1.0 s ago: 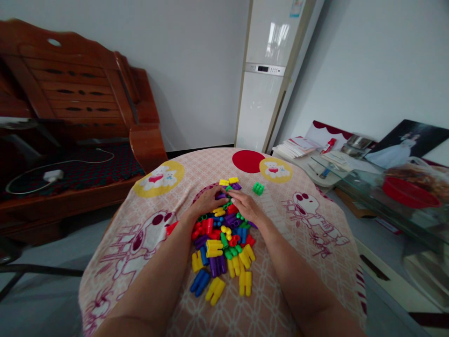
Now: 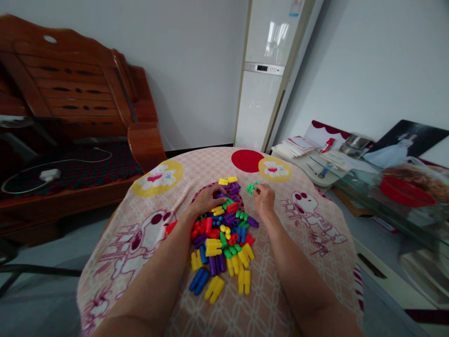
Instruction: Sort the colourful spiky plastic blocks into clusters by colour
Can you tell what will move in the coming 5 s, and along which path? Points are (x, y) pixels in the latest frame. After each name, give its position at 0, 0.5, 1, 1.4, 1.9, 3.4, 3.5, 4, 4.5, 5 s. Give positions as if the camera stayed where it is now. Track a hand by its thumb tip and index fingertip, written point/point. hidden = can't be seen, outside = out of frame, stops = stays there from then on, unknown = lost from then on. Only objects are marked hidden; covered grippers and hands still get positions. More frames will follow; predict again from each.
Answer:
green plastic block: (228, 203) (228, 203) (228, 200) (229, 199) (267, 182) (261, 191) stops
green plastic block: (241, 215) (241, 215) (241, 215) (241, 215) (241, 215) (242, 209) (247, 206) (268, 191) (264, 194) (264, 194)
left hand: (227, 199)/(226, 196) (225, 196)/(227, 194) (226, 198)/(230, 194) (225, 197)/(231, 195) (222, 194)/(228, 194) (222, 194)/(228, 194) (222, 194)/(228, 194) (223, 194)/(228, 194) (223, 194)/(228, 194) (204, 195)/(203, 196)
right hand: (254, 190)/(252, 190) (236, 198)/(233, 198) (225, 205)/(227, 202) (229, 203)/(230, 203) (269, 184)/(268, 180) (250, 213)/(255, 216) (255, 205)/(257, 211) (271, 190)/(271, 193) (266, 199)/(264, 196) (241, 198)/(237, 195)

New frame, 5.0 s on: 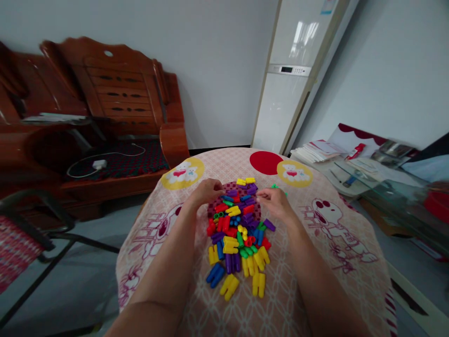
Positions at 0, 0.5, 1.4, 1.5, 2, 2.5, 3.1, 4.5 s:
green plastic block: (228, 202) (251, 198) (291, 192) (291, 191) (285, 195) (284, 195) hidden hidden
green plastic block: (218, 215) (218, 215) (218, 215) (218, 215) (218, 215) (212, 214) (220, 199) (281, 189)
left hand: (223, 193)/(222, 194) (235, 200)/(240, 187) (239, 191)/(241, 186) (239, 192)/(241, 187) (223, 206)/(224, 204) (213, 209)/(219, 204) (219, 195)/(222, 192) (249, 190)/(251, 185)
right hand: (259, 200)/(255, 196) (251, 203)/(247, 199) (293, 190)/(293, 189) (293, 190)/(292, 190) (290, 191)/(285, 191) (295, 188)/(291, 185) (265, 203)/(267, 201) (278, 187)/(277, 187)

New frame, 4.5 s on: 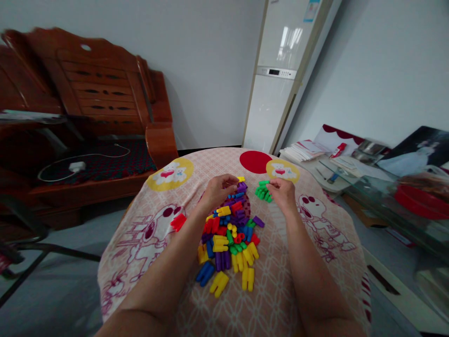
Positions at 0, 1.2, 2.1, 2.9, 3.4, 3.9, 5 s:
green plastic block: (230, 238) (230, 238) (226, 231) (268, 196) hidden hidden hidden
green plastic block: (250, 224) (250, 224) (250, 224) (250, 224) (250, 224) (247, 221) (272, 193)
left hand: (238, 189)/(239, 184) (238, 237)/(253, 215) (214, 197)/(222, 190) stops
right hand: (266, 185)/(265, 185) (257, 215)/(256, 218) (228, 235)/(229, 232) (269, 199)/(268, 200) (264, 205)/(262, 203) (247, 225)/(245, 216) (278, 189)/(277, 193)

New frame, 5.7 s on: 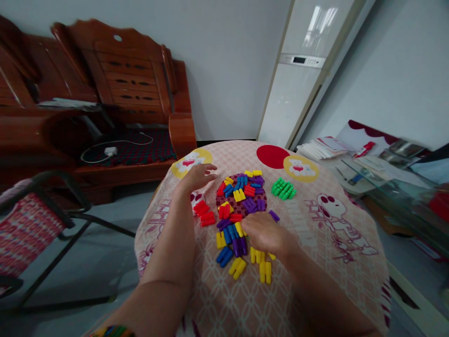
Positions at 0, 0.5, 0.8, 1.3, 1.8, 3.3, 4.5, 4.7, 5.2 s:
green plastic block: (264, 213) (273, 194) (305, 189) (302, 197) (301, 188) (305, 191) (292, 192) stops
left hand: (215, 176)/(216, 171) (219, 177)/(221, 172) (227, 180)/(228, 175) (229, 181)/(231, 177) (229, 182)/(232, 178) (230, 183)/(233, 179) (236, 179)/(239, 173) (247, 190)/(253, 185) (231, 186)/(234, 183)
right hand: (247, 232)/(245, 234) (277, 190)/(270, 187) (310, 183)/(307, 182) (305, 197)/(301, 187) (302, 190)/(303, 180) (310, 195)/(307, 185) (300, 182)/(295, 179) (299, 180)/(297, 177) (289, 178)/(284, 176)

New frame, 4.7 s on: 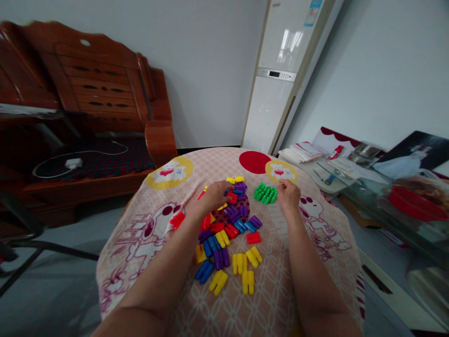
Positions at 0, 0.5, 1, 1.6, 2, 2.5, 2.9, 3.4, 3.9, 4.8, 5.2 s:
blue plastic block: hidden hidden (203, 202) (216, 194) (226, 188) (274, 182) (297, 195) stops
blue plastic block: hidden (217, 185) (211, 181) (211, 181) (211, 181) (211, 181) (211, 181) (211, 181) (198, 180) (239, 187) (281, 178)
left hand: (229, 197)/(235, 192) (213, 195)/(216, 191) (209, 186)/(212, 187) (215, 188)/(216, 192) (226, 185)/(228, 183) (235, 188)/(237, 183) (203, 181)/(205, 178) (211, 191)/(216, 186) (202, 182)/(201, 178) (237, 184)/(232, 184) (228, 176)/(226, 177)
right hand: (279, 184)/(277, 181) (269, 183)/(265, 182) (239, 235)/(247, 227) (233, 213)/(236, 214) (239, 197)/(238, 198) (276, 184)/(274, 183) (299, 197)/(298, 195) (295, 193)/(299, 189) (262, 184)/(257, 183) (241, 195)/(240, 187) (283, 184)/(281, 184)

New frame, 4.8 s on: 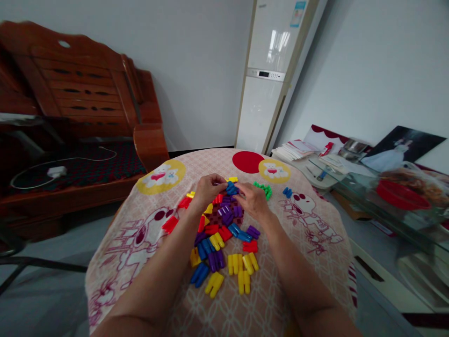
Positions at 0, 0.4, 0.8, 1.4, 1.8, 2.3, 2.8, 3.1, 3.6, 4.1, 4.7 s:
blue plastic block: (232, 188) (273, 177) (280, 187) (288, 199) (284, 195) (289, 198) stops
blue plastic block: (196, 206) (196, 206) (196, 206) (196, 206) (196, 206) (196, 206) (234, 185) (241, 184) (287, 192) (282, 197) hidden
left hand: (230, 185)/(226, 185) (221, 178)/(219, 178) (210, 176)/(208, 177) (197, 186)/(196, 186) (196, 211)/(200, 205) (197, 201)/(198, 202) (231, 184)/(226, 187) (238, 185)/(235, 188) (235, 186)/(232, 188) (226, 195)/(224, 195) (228, 198)/(235, 195)
right hand: (235, 196)/(233, 188) (276, 182)/(274, 182) unknown

